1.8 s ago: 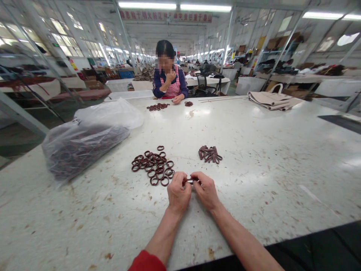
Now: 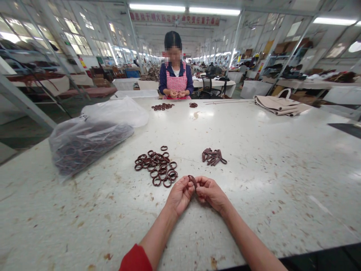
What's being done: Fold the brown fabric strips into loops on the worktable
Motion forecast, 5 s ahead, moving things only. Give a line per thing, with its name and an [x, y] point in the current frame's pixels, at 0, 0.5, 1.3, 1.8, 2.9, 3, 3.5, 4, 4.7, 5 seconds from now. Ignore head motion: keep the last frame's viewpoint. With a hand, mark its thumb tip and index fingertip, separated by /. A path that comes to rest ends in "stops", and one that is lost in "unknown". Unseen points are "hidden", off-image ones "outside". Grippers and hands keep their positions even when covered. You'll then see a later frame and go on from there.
brown fabric loop: [193, 183] [196, 180] [200, 182] [194, 184] [166, 168] hidden hidden hidden hidden hidden
brown fabric loop: [224, 161] [224, 161] [224, 161] [224, 161] [224, 160] [222, 158] [202, 188] [206, 188] [199, 188] [202, 189]
left hand: [190, 178]/[189, 179] [193, 180]/[193, 181] [200, 186]/[197, 188] [188, 185]/[189, 189] [169, 171]/[165, 161] [174, 173]/[172, 165] [199, 184]/[199, 187] [209, 197]/[207, 196] [199, 188]/[197, 190] [197, 193]/[199, 194]
right hand: [197, 190]/[195, 185] [198, 187]/[196, 185] [203, 183]/[199, 183] [203, 184]/[202, 188] [226, 162]/[225, 162] [225, 163]/[224, 164] [207, 187]/[208, 191] [208, 184]/[208, 189] [202, 192]/[203, 191] [208, 190]/[207, 189]

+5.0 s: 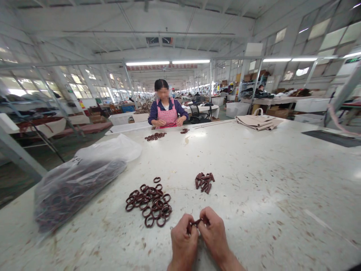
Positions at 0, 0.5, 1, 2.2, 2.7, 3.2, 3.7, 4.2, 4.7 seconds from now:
brown fabric loop: [196, 223] [160, 212] hidden hidden hidden hidden hidden hidden hidden
brown fabric loop: hidden hidden [200, 201] [198, 214] [187, 212] hidden hidden hidden hidden
brown fabric loop: hidden hidden hidden [209, 187] [209, 187] [209, 191] [196, 212] [202, 219] [198, 211]
left hand: [192, 229]/[194, 229] [169, 208]/[165, 206] [187, 217]/[187, 206] [199, 219]/[198, 221] [182, 214]/[183, 214] [188, 216]/[190, 216] [195, 215]/[196, 214] [202, 222]/[198, 227] [198, 206]/[195, 213]
right hand: [203, 223]/[201, 222] [208, 201]/[203, 198] [202, 205]/[201, 206] [198, 215]/[197, 215] [198, 217]/[197, 215] [215, 192]/[210, 188] [197, 219]/[198, 217] [199, 220]/[201, 217] [199, 219]/[200, 213]

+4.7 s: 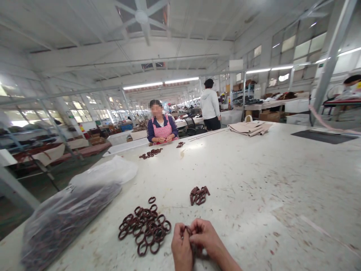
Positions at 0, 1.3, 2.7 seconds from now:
right hand: [191, 240]/[192, 233] [197, 228]/[199, 232] [192, 229]/[190, 232]

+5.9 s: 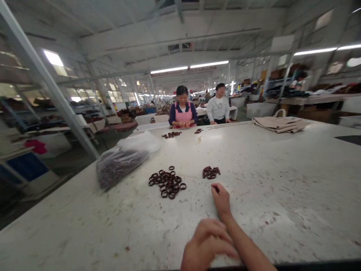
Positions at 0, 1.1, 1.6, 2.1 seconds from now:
pile of round brown fabric rings: [168, 182] [163, 161] stops
pile of flat brown fabric strips: [211, 172] [211, 172] [212, 169] [194, 179]
right hand: [213, 190]/[211, 189] [163, 173]/[167, 157] [191, 171]/[196, 160] [187, 184]/[187, 180]

